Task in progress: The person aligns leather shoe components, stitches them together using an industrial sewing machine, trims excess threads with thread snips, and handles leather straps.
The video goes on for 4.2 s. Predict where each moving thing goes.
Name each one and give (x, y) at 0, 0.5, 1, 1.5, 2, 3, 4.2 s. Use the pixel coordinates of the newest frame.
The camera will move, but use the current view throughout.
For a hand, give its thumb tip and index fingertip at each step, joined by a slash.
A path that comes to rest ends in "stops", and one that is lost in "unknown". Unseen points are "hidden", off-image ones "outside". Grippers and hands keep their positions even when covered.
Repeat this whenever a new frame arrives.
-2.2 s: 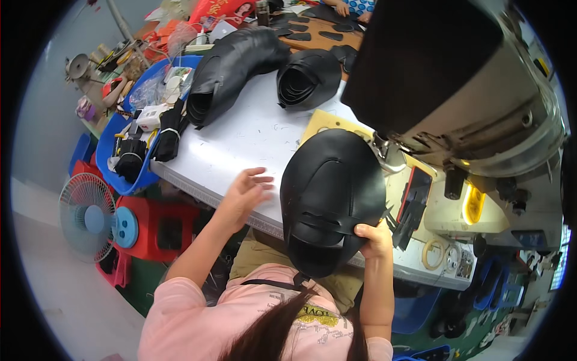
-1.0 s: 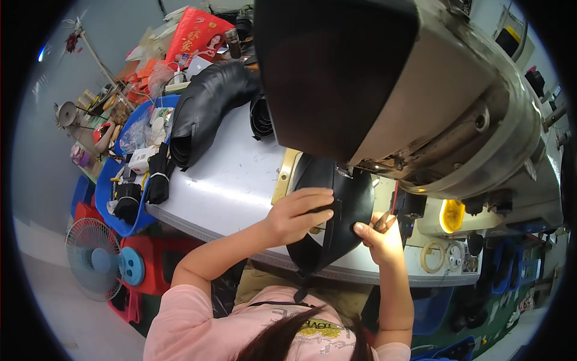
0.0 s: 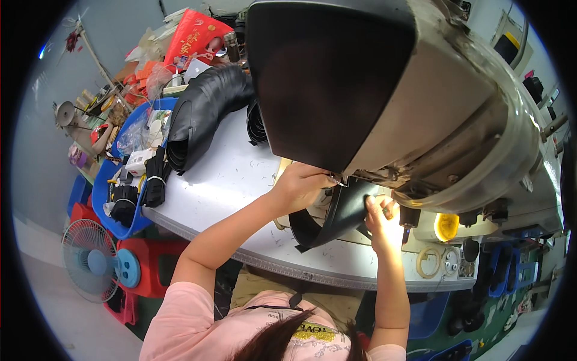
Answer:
black leather shoe upper: (341, 212) (340, 208) (346, 205) (339, 205) (342, 209) (341, 208) (221, 196)
thread snips: (388, 206) (460, 222) (507, 233) (534, 239) (537, 242) (544, 250) (342, 229)
left hand: (326, 184)/(332, 183) (323, 176)/(323, 177) (327, 172)/(329, 175) (323, 174)/(323, 177) (328, 183)/(330, 183) (327, 183)/(329, 185) (242, 175)/(244, 168)

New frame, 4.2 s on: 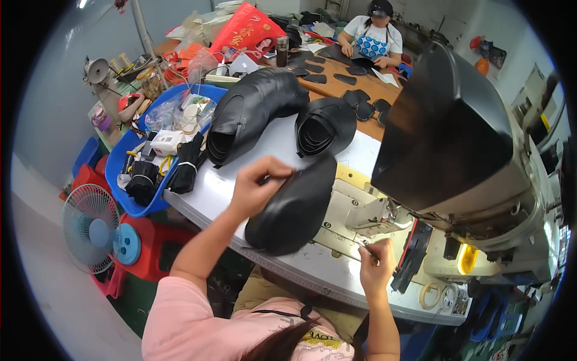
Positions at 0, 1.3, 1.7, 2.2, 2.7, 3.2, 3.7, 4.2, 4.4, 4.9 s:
black leather shoe upper: (294, 208) (346, 148) stops
black leather shoe upper: (236, 125) (231, 141) (275, 218) (337, 240) (352, 246) (351, 245) (347, 244) (353, 251) (350, 249) (352, 245)
thread snips: (371, 252) (404, 280) (396, 277) (389, 276) (377, 274) (373, 271) (381, 271) (393, 243) (394, 245) (396, 240)
black slotted leather strap: hidden hidden (399, 263) (423, 298) (339, 284) (338, 281) (329, 278) (318, 270) (312, 264) (312, 255)
left hand: (289, 185)/(293, 178) (203, 149)/(208, 138) (223, 206)/(242, 196) (320, 241)/(325, 248) (348, 258)/(341, 269) (346, 257)/(344, 268) (348, 256)/(346, 261) (353, 252)/(351, 250) (349, 248)/(348, 241) (351, 238)/(351, 231)
right hand: (358, 247)/(369, 249) (400, 273)/(402, 274) (389, 278)/(397, 281) (418, 301)/(416, 297) (363, 265)/(364, 266) (362, 260)/(363, 264) (373, 259)/(380, 264) (360, 257)/(370, 233) (360, 252)/(365, 236) (361, 245)/(368, 227)

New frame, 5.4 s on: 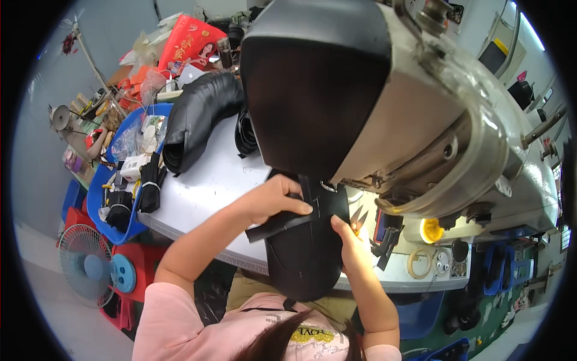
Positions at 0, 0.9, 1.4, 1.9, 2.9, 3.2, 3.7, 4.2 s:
black leather shoe upper: (308, 235) (305, 228) (309, 217) (309, 217) (310, 218) (308, 227) (311, 227) (320, 220)
thread snips: (358, 219) (371, 212) hidden hidden hidden hidden hidden (519, 246)
black slotted leather strap: (278, 224) (296, 196) (294, 183) (294, 182) (293, 185) (295, 196) (298, 195) (295, 190)
left hand: (311, 210)/(313, 205) (329, 186)/(334, 162) (331, 156)/(336, 141) (330, 153)/(334, 137) (332, 164)/(338, 147) (328, 187)/(336, 169) (329, 188)/(337, 171) (326, 171)/(331, 155)
right hand: (334, 219)/(335, 209) (347, 204)/(348, 199) (379, 224)/(371, 229) (553, 221)/(554, 218) (465, 260)/(464, 249) (480, 254)/(479, 246) (549, 225)/(545, 229) (510, 254)/(502, 252)

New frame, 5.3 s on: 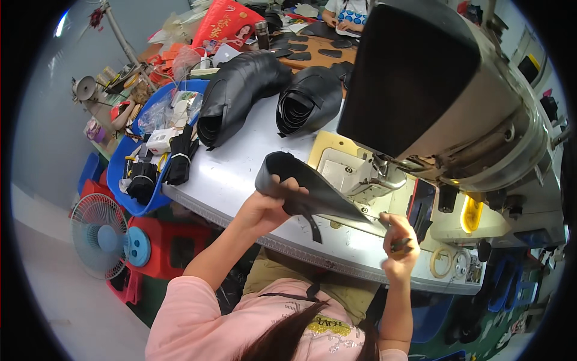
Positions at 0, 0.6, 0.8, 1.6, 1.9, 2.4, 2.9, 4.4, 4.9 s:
black leather shoe upper: (307, 188) (317, 212) (306, 205) (306, 194) (310, 192) (325, 201) (327, 201) (372, 201) (370, 197)
thread snips: (399, 244) (382, 193) (386, 229) (364, 226) (360, 233) (372, 222) (380, 222) (412, 207) (414, 205)
black slotted leather strap: (310, 222) (289, 216) (285, 216) (302, 216) (303, 218) (309, 221) (313, 221) hidden hidden
left hand: (280, 199)/(277, 190) (301, 222)/(312, 221) (295, 221)/(304, 219) (296, 211)/(314, 215) (293, 211)/(310, 211) (298, 213)/(314, 211) (311, 218)/(324, 228) (363, 180)/(366, 176) (359, 177)/(361, 173)
right hand: (384, 255)/(388, 227) (352, 197)/(356, 192) (375, 209)/(380, 209) (337, 225)/(340, 230) (333, 229)/(337, 235) (336, 236)/(341, 209) (344, 232)/(351, 205) (393, 202)/(396, 207) (393, 199)/(396, 203)

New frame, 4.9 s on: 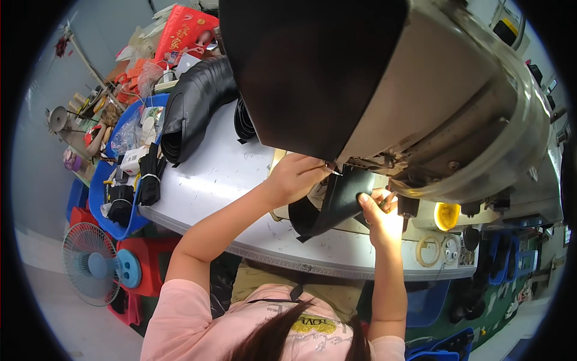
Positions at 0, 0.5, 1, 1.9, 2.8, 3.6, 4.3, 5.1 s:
black leather shoe upper: (337, 199) (342, 198) (336, 196) (341, 202) (336, 198) (252, 238) (244, 97) (249, 137)
black leather shoe upper: (185, 125) (185, 125) (185, 125) (185, 125) (185, 125) (185, 125) (185, 125) (180, 138)
thread snips: (387, 201) hidden hidden hidden (536, 242) (297, 207) (390, 233) (407, 245)
left hand: (324, 178)/(324, 174) (326, 172)/(325, 166) (319, 172)/(322, 169) (328, 183)/(330, 178) (326, 173)/(327, 170) (267, 212)/(273, 195) (266, 114)/(271, 102) (161, 147)/(163, 139)

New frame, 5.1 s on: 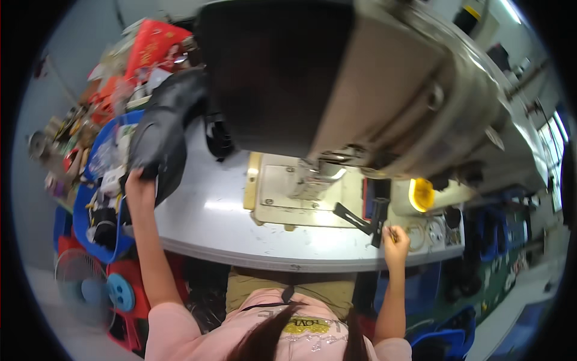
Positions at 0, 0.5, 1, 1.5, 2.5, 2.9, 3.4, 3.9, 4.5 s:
black leather shoe upper: (159, 152) (248, 218) (287, 218) (285, 207) (291, 223) (303, 222) (304, 221) (297, 224) (291, 211)
thread snips: (393, 235) (379, 243) (430, 255) (403, 267) (342, 286) (318, 260) (320, 259) (345, 208) (339, 188)
black slotted leather strap: hidden (381, 222) (391, 241) (310, 291) (325, 278) (301, 260) (302, 259) (281, 258) (261, 245)
left hand: (141, 162)/(142, 154) (209, 219)/(211, 212) (274, 221)/(280, 230) (263, 210)/(272, 212) (268, 222)/(272, 247) (296, 234)/(302, 235) (298, 231)/(304, 235) (300, 229)/(299, 233) (291, 209)/(289, 208)
right hand: (383, 230)/(385, 234) (371, 245)/(384, 244) (419, 241)/(421, 239) (333, 280)/(335, 279) (323, 284)/(325, 282) (299, 256)/(311, 269) (301, 254)/(311, 268) (325, 232)/(330, 205) (303, 212)/(312, 191)

